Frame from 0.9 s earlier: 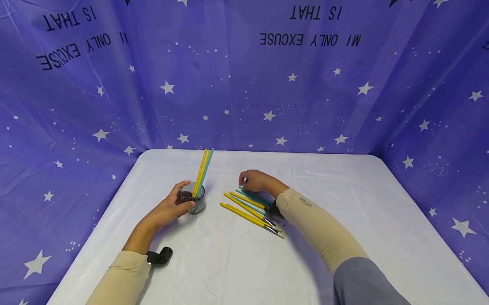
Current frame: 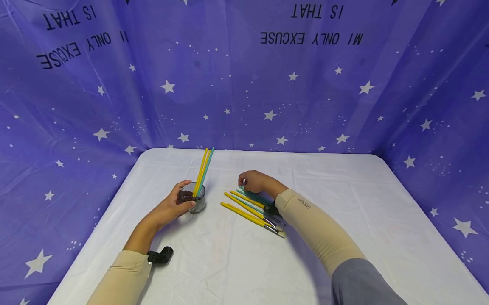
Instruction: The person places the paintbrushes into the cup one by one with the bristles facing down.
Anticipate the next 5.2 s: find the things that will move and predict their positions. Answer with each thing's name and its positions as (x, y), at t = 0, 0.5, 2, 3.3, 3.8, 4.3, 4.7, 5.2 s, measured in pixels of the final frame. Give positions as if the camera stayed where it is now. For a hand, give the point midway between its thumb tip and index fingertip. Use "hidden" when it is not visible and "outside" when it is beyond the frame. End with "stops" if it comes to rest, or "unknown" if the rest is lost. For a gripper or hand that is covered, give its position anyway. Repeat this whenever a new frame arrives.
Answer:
teal paintbrush: (258, 197) (259, 196) (257, 187) (239, 175) (230, 168) (218, 163) (211, 172) (206, 175)
right hand: (243, 190) (244, 184) (242, 164) (242, 146) (237, 139) (232, 136) (222, 148) (213, 159)

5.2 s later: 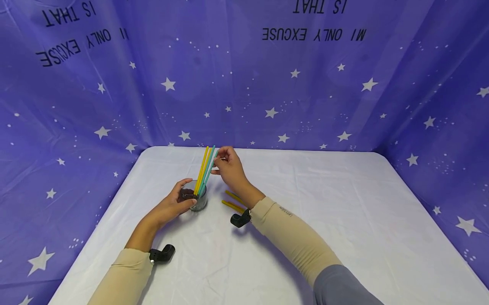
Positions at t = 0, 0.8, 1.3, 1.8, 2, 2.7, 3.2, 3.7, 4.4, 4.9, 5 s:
teal paintbrush: (262, 198) (262, 198) (262, 198) (262, 198) (264, 199) (263, 199) (264, 198) (264, 192) (252, 193) (236, 191) (232, 192)
right hand: (215, 157) (223, 167) (239, 179) (247, 189) (247, 190) (248, 190) (247, 187) (247, 176) (240, 166) (237, 161) (235, 161)

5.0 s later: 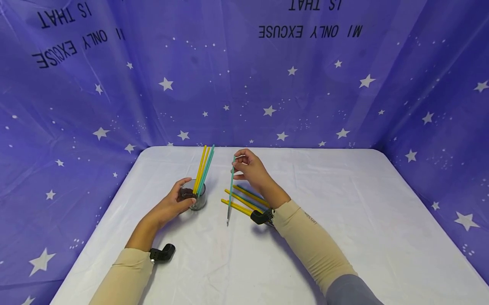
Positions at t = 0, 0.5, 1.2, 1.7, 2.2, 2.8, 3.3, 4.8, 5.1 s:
teal paintbrush: (231, 191) (223, 181) (218, 168) (209, 175) stops
right hand: (234, 160) (233, 154) (235, 142) (219, 150) (213, 158) (229, 164) (239, 181) (240, 189) (242, 185)

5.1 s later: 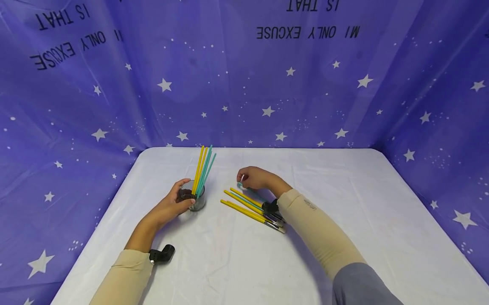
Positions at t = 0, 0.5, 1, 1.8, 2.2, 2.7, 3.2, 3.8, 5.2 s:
teal paintbrush: (260, 198) (263, 193) (256, 191) (244, 186) (237, 177) (228, 166) (216, 164) (209, 174) (208, 176)
right hand: (241, 185) (242, 174) (241, 165) (241, 155) (241, 147) (241, 138) (230, 140) (216, 155) (231, 174)

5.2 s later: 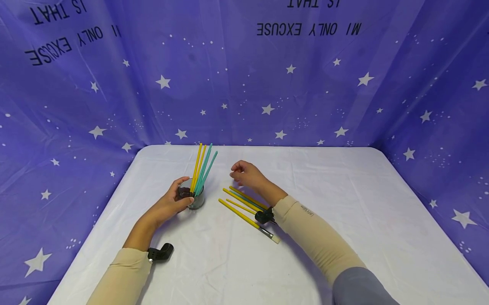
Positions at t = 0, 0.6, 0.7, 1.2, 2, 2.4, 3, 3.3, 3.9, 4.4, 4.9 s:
yellow paintbrush: (254, 201) (254, 201) (254, 201) (254, 201) (254, 201) (255, 200) (255, 187) (255, 183) (252, 179) (240, 174) (228, 165)
right hand: (230, 173) (231, 187) (232, 188) (233, 189) (235, 189) (235, 187) (235, 169) (237, 161) (242, 147) (242, 139) (240, 134)

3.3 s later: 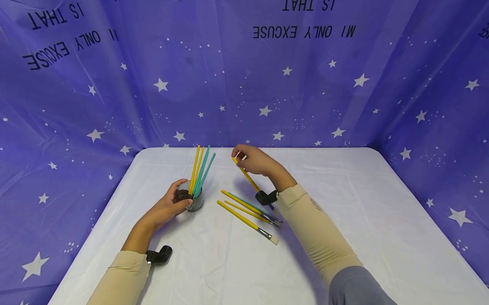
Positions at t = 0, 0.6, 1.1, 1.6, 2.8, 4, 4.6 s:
yellow paintbrush: (253, 184) (250, 181) (238, 175) (226, 166) (208, 171) (204, 173) (204, 173)
right hand: (235, 162) (239, 149) (240, 141) (237, 135) (215, 150) (216, 165) (228, 188)

